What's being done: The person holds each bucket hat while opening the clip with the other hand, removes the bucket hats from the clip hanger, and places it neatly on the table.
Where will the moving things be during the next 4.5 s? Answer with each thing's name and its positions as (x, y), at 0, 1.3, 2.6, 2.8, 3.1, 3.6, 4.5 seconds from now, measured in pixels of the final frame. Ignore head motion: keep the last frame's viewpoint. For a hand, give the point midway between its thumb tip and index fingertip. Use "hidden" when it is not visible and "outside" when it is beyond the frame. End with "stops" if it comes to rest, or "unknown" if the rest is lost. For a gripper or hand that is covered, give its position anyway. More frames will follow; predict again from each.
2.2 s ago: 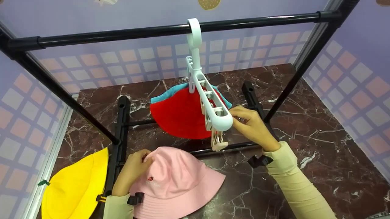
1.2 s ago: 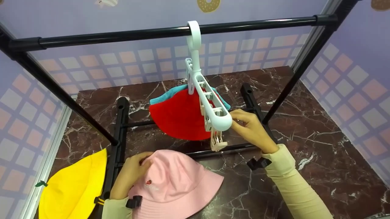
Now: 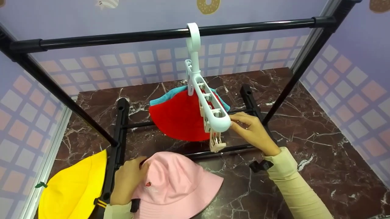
left hand: (147, 158) (150, 119) (179, 88) (182, 86) (186, 83) (190, 78) unknown
right hand: (224, 119) (222, 104) (212, 89) (210, 88) (207, 86) (204, 84) unknown

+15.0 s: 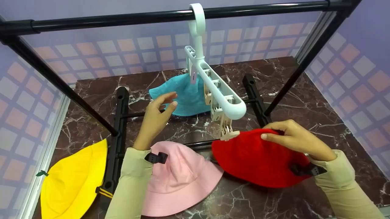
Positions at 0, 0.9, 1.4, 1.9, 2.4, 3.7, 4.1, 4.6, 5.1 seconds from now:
red bucket hat: (259, 158) (269, 173) (272, 170) stops
right hand: (259, 134) (267, 151) (270, 144) (269, 140) (270, 138) (271, 135) (272, 132) (270, 125) (258, 114)

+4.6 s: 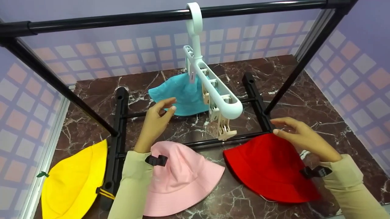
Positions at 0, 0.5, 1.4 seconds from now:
right hand: (269, 124) (257, 113) unknown

